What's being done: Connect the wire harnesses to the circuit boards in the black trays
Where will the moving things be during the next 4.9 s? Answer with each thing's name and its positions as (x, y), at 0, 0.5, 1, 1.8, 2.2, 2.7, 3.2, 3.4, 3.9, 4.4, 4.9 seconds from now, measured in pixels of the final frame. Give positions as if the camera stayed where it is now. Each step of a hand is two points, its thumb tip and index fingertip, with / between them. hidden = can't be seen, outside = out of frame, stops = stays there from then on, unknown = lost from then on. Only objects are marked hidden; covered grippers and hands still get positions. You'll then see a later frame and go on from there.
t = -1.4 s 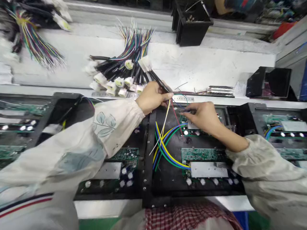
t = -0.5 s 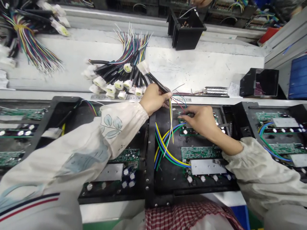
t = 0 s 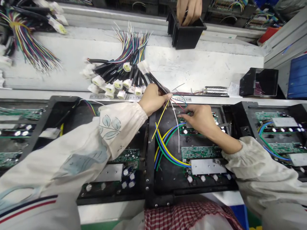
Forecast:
wire harness with black sleeve and white plug: (160, 86) (162, 86) (164, 88) (163, 88) (162, 90) (162, 90) (164, 95) (164, 95) (165, 98) (170, 106) (169, 113)
left hand: (172, 96)/(171, 97) (174, 94)/(170, 95) (173, 95)/(170, 96) (173, 96)/(169, 95) (173, 97)/(169, 96) (172, 97)/(168, 96) (173, 99)/(168, 99) (173, 100)/(168, 100) (173, 102)/(169, 102) (169, 109)/(171, 110) (171, 117)/(170, 123)
right hand: (180, 115)/(183, 113) (196, 111)/(195, 112) (193, 108)/(194, 108) (180, 114)/(180, 113) (180, 115)/(180, 113) (181, 116)/(181, 114) (182, 113)/(183, 113) (182, 113)/(182, 113) (182, 113)/(182, 112) (183, 113)/(182, 113) (221, 131)/(220, 122)

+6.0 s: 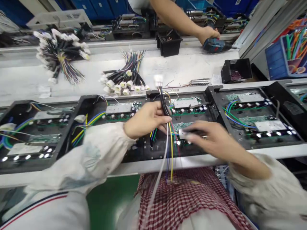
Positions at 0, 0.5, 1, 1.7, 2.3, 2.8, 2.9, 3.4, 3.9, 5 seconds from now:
wire harness with black sleeve and white plug: (166, 110) (163, 117) (153, 114) stops
left hand: (171, 118)/(165, 111) (170, 127)/(169, 122) (160, 121)/(157, 115) (159, 119)/(156, 114) (160, 119)/(156, 114) (160, 117)/(157, 113) (161, 116)/(158, 113) (164, 117)/(158, 113) (164, 116)/(156, 112) (162, 116)/(158, 114)
right hand: (193, 133)/(192, 134) (175, 140)/(180, 148) (179, 127)/(179, 130) (175, 127)/(175, 126) (177, 130)/(175, 130) (172, 136)/(172, 133) (172, 134)/(172, 133) (175, 127)/(174, 127) (174, 129)/(175, 127) (174, 134)/(175, 132)

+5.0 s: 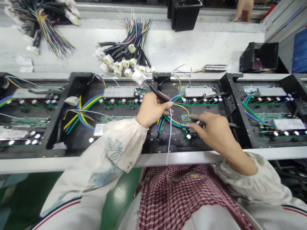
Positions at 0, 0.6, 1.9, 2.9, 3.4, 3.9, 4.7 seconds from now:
wire harness with black sleeve and white plug: (162, 98) (163, 98) (161, 98) (162, 101) (165, 106) (170, 116) (165, 108)
black tray with two circuit boards: (275, 111) (275, 111) (275, 111) (275, 111) (275, 111) (275, 111) (284, 110)
left hand: (172, 103)/(169, 100) (173, 104)/(169, 101) (176, 104)/(169, 102) (174, 104)/(168, 104) (170, 111)/(168, 112) (165, 116)/(169, 116) (170, 121)/(166, 124)
right hand: (184, 125)/(185, 122) (182, 115)/(182, 115) (197, 111)/(197, 110) (184, 117)/(183, 116) (185, 116)/(183, 115) (183, 119)/(182, 117) (248, 126)/(250, 136)

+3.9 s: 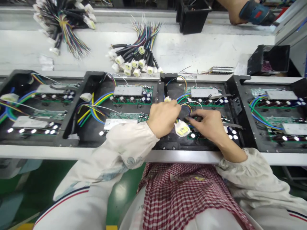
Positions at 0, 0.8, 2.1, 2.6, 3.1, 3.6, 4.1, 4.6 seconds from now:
wire harness with black sleeve and white plug: (176, 115) (171, 107) hidden hidden hidden hidden hidden hidden
black tray with two circuit boards: (201, 113) (201, 113) hidden hidden (131, 118) (122, 123) stops
black tray with two circuit boards: (281, 115) (301, 113) hidden hidden (203, 122) (209, 124) stops
gray ribbon cable: hidden hidden hidden hidden hidden (215, 73) (211, 81) (211, 83)
left hand: (171, 115)/(175, 115) (175, 120)/(171, 123) unknown
right hand: (188, 118)/(187, 117) (255, 128)/(257, 139) unknown

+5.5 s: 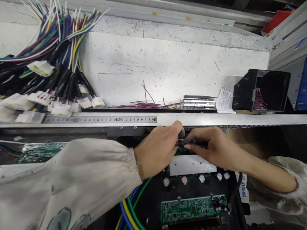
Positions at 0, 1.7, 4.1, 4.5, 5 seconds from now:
gray ribbon cable: (182, 137) (186, 159) (228, 158) stops
left hand: (172, 143)/(178, 138) (160, 173)/(164, 186) unknown
right hand: (186, 145)/(184, 147) (193, 171)/(186, 163) (195, 219)/(192, 219) (195, 220)/(190, 226) outside/(227, 212)

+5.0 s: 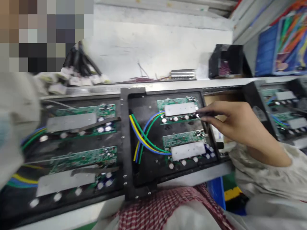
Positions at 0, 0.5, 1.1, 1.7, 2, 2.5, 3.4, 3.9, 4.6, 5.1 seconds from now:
wire harness with black sleeve and white plug: hidden hidden (164, 93) (133, 85) (133, 86) (133, 84) (131, 82) (137, 81) stops
right hand: (204, 123)/(197, 121) (216, 138)/(214, 140) (174, 121)/(179, 122) (160, 104)/(161, 102) (160, 105)/(161, 104) (160, 106)/(163, 106) (160, 112)/(164, 112) (161, 103)/(161, 103) (158, 102)/(158, 100) (160, 102)/(161, 100)

